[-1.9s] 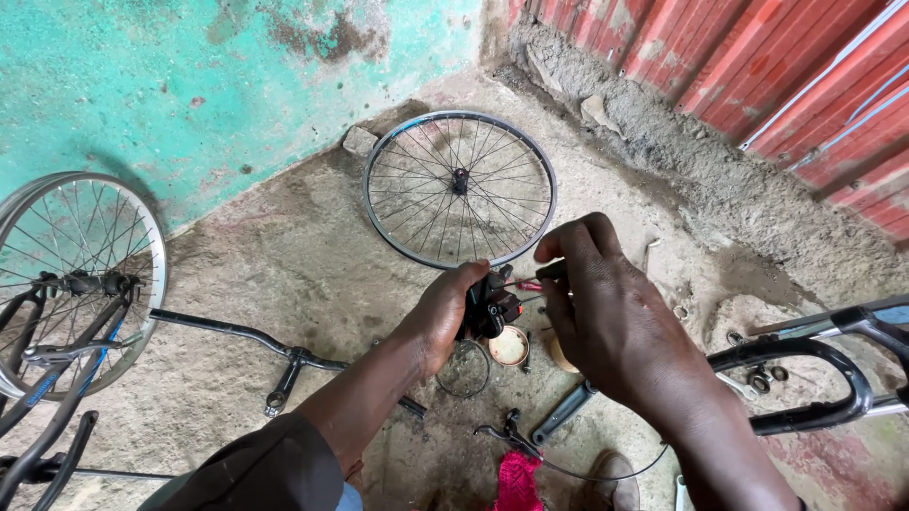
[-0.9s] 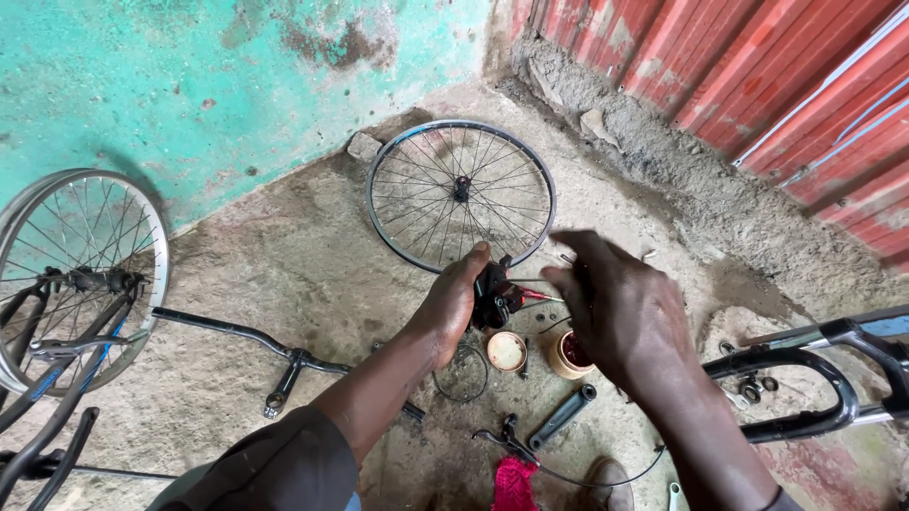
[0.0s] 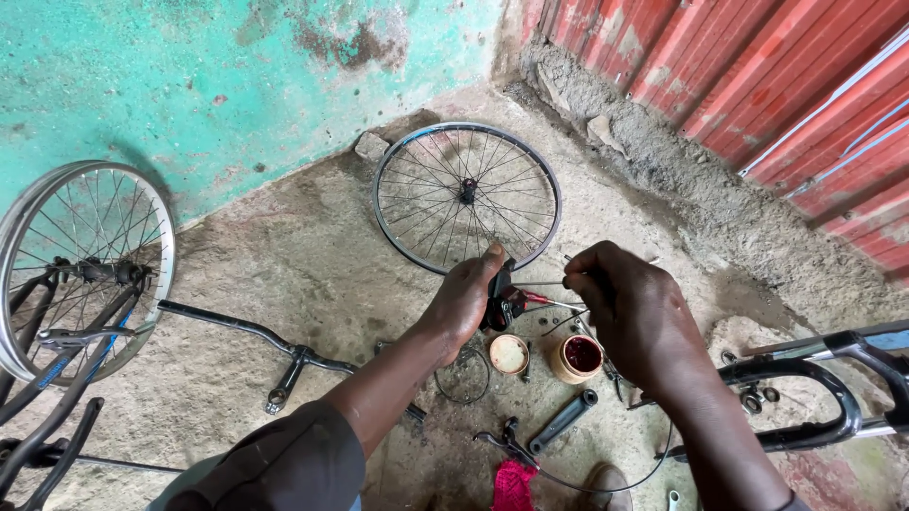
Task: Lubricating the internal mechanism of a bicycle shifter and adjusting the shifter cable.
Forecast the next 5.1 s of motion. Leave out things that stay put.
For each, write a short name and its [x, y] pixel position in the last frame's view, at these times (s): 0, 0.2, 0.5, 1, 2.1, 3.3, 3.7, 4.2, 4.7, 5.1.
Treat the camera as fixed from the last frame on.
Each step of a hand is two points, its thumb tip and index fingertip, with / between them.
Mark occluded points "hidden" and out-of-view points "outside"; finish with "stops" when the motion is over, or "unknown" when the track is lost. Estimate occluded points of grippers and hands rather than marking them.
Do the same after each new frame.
black bicycle shifter: [501, 298] [500, 298] [471, 312] [478, 288] [493, 295] [489, 290] [501, 294] [502, 292] [500, 291] [509, 307]
black-handled screwdriver: [564, 282] [563, 283] [512, 326] [511, 326] [516, 325] [518, 316] [544, 298] [546, 285] [570, 286] [557, 299]
left hand: [486, 250]/[499, 283] [486, 249]/[498, 283] [455, 261]/[453, 310] [464, 247]/[478, 266] [488, 253]/[495, 273] [466, 238]/[496, 267] [490, 238]/[497, 269] [490, 237]/[507, 275] [484, 237]/[517, 276] [503, 237]/[533, 301]
right hand: [578, 283]/[575, 276] [560, 289]/[571, 264] [521, 340]/[517, 315] [530, 313]/[484, 330] [527, 330]/[506, 341] [516, 327]/[502, 344] [532, 301]/[523, 317] [547, 289]/[531, 312] [521, 308]/[548, 276] [515, 336]/[529, 288]

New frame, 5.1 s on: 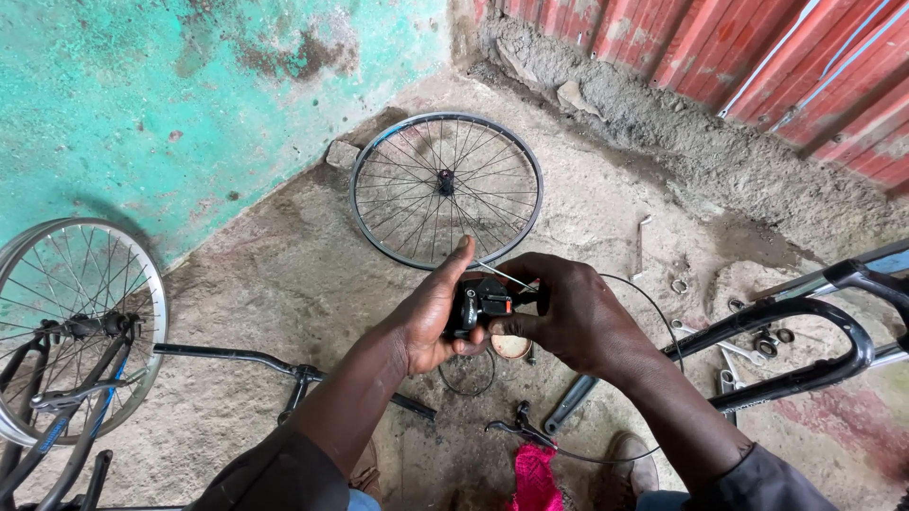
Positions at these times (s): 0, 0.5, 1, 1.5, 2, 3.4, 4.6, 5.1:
black bicycle shifter: [480, 302] [514, 271] [517, 264] [520, 271] [502, 290] [523, 267] stops
black-handled screwdriver: [525, 287] [538, 278] [550, 269] [548, 269] [533, 288] [551, 266] stops
left hand: [462, 233]/[506, 291] [436, 219]/[510, 265] [443, 234]/[521, 230] [452, 244]/[527, 238] [452, 231]/[510, 254] [461, 236]/[523, 238] [472, 239]/[516, 234] [475, 235]/[520, 234]
right hand: [488, 332]/[498, 280] [510, 300]/[512, 261] [504, 294]/[517, 272] [498, 293]/[527, 282] [482, 318]/[504, 287] [488, 290]/[517, 275] [486, 288]/[522, 281] [488, 288]/[524, 280]

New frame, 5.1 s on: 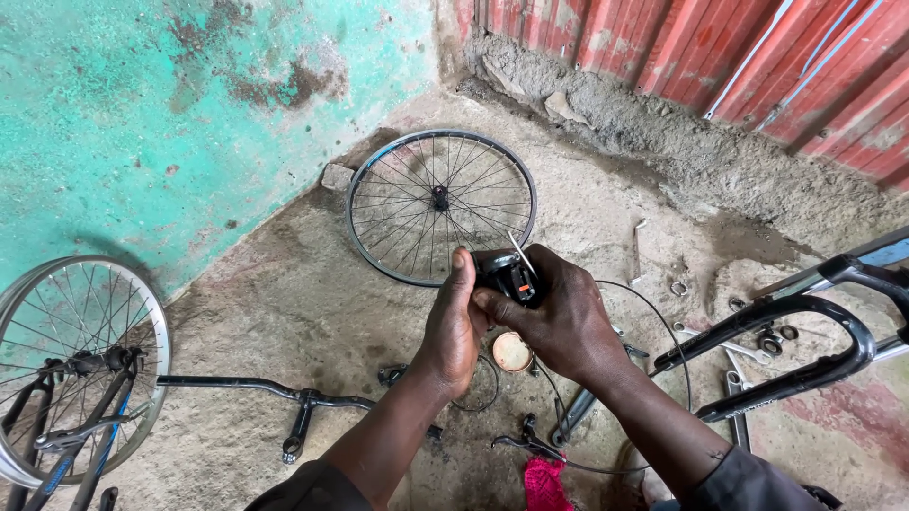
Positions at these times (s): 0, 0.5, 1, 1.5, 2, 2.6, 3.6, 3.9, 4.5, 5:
black bicycle shifter: [507, 278] [518, 261] [491, 273] [477, 274] [472, 284] [484, 274] [457, 297] [448, 291] [503, 328] [545, 377]
black-handled screwdriver: [533, 271] [535, 273] [538, 275] [525, 286] [536, 287] [562, 278] [538, 301] [535, 302] [549, 321] [567, 385]
left hand: [456, 250]/[503, 246] [439, 250]/[509, 241] [471, 251]/[486, 272] [462, 248]/[466, 272] [455, 238]/[467, 272] [462, 248]/[481, 236] [423, 282]/[426, 269] [417, 275]/[418, 265] [480, 299]/[463, 281] [474, 333]/[457, 318]
right hand: [472, 302]/[508, 292] [493, 280]/[503, 303] [519, 272]/[513, 281] [496, 308]/[496, 316] [504, 299]/[507, 316] [522, 308]/[532, 303] [519, 319]/[526, 330] [517, 317]/[530, 337] [534, 336]/[538, 338] [561, 392]/[567, 395]

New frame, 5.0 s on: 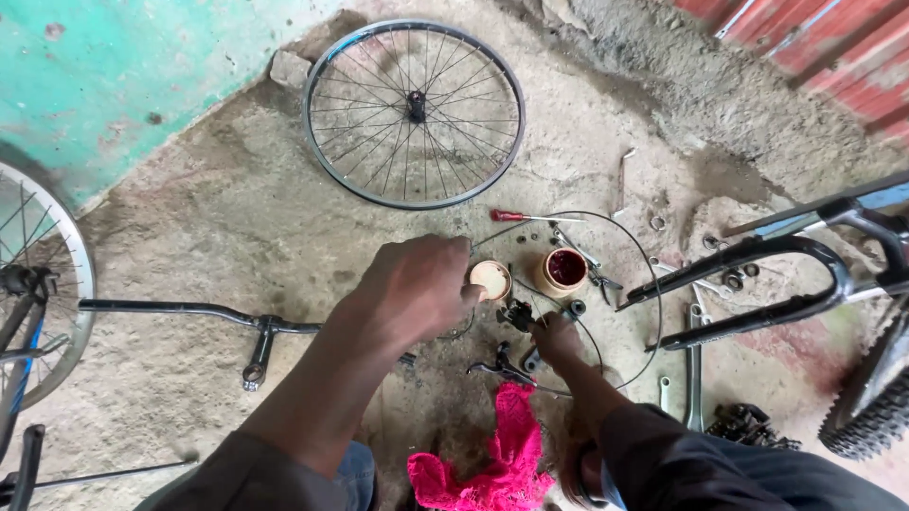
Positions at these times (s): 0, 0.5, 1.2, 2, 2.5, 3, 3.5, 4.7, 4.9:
black bicycle shifter: [518, 315] [522, 353] [529, 318] [431, 251] [438, 263] stops
black-handled screwdriver: [540, 324] [545, 363] [544, 320] [533, 280] [510, 291] [510, 285] [518, 282] [519, 286] [511, 291]
left hand: [470, 281]/[450, 262] [477, 327]/[454, 313] [467, 309]/[441, 300] [459, 233]/[433, 262] [468, 259]/[437, 273] [484, 265]/[440, 253] [480, 266]/[439, 256] stops
right hand: [534, 330]/[538, 333] [528, 369]/[535, 367] [537, 320]/[542, 326] [517, 270]/[521, 283] [506, 295]/[508, 296] [509, 287]/[512, 290] [512, 285]/[516, 279] [515, 289]/[513, 286] [508, 295]/[510, 294]

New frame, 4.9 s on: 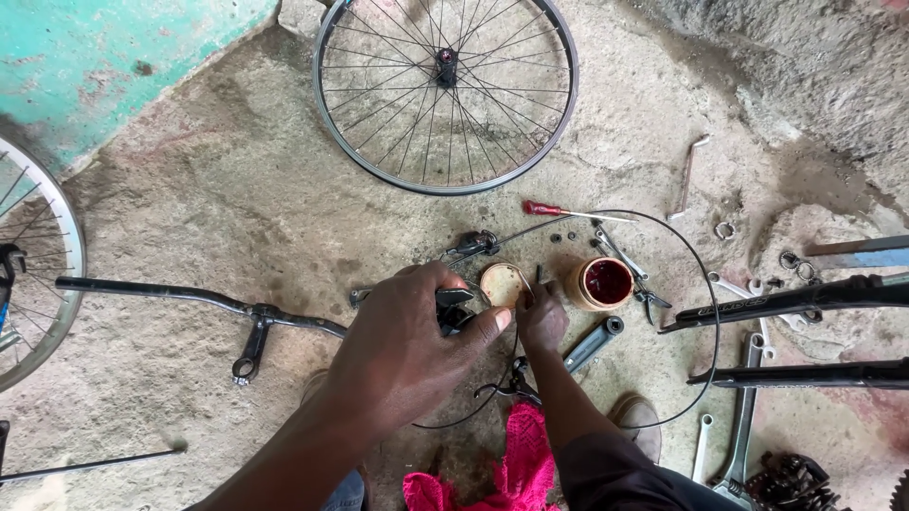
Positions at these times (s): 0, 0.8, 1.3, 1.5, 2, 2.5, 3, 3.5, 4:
black-handled screwdriver: [530, 291] [527, 288] [534, 282] [534, 282] [535, 280] [535, 279] [529, 277] [522, 274] hidden
left hand: [499, 321]/[452, 294] [501, 325]/[455, 297] [498, 329]/[454, 299] [503, 330]/[457, 302] [505, 332]/[459, 304] [501, 332]/[460, 306] [504, 335]/[461, 309] [500, 335]/[459, 306] [508, 337]/[462, 306]
right hand: [526, 296]/[529, 293] [522, 296]/[523, 298] [525, 282]/[528, 290] [512, 295]/[514, 271] [513, 291]/[512, 275] [529, 282]/[533, 280] [519, 288]/[525, 292] [514, 278]/[510, 279] [511, 298]/[516, 295]

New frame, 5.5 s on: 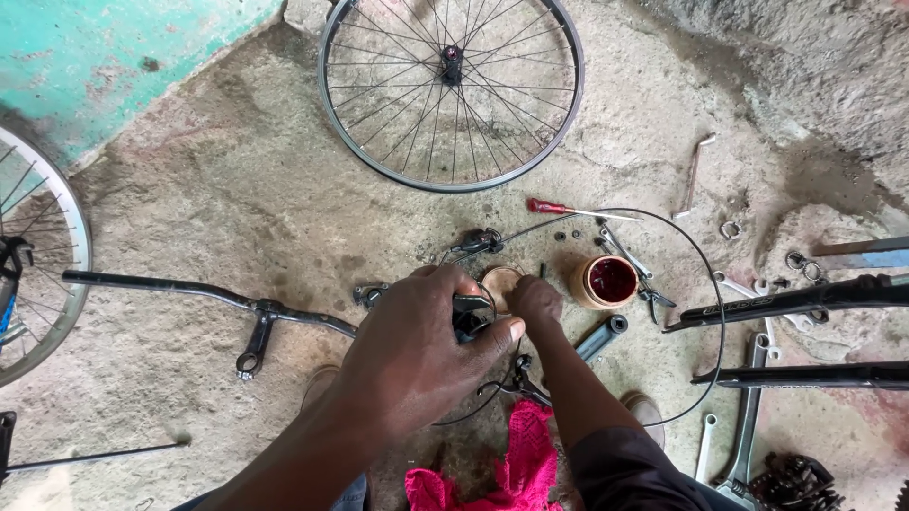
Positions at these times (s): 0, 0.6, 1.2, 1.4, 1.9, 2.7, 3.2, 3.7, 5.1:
black bicycle shifter: [470, 315] [468, 315] [469, 317] [469, 315] [468, 300] [501, 288] [527, 344] [520, 315] [504, 347]
black-handled screwdriver: hidden hidden hidden hidden [542, 273] [636, 317] [682, 355] [705, 354] [658, 392]
left hand: [512, 330]/[467, 302] [506, 333]/[466, 303] [508, 335]/[465, 302] [505, 334]/[465, 304] [517, 327]/[464, 285] [507, 277]/[494, 254] [536, 334]/[511, 283] [485, 314]/[504, 296] [478, 317]/[482, 298]
right hand: [509, 293]/[532, 299] [502, 314]/[527, 277] [509, 294]/[514, 291] [512, 295]/[521, 302] [530, 269]/[526, 279] [601, 313]/[595, 330] [633, 344]/[627, 346] [652, 344]/[643, 332] [595, 409]/[592, 388]

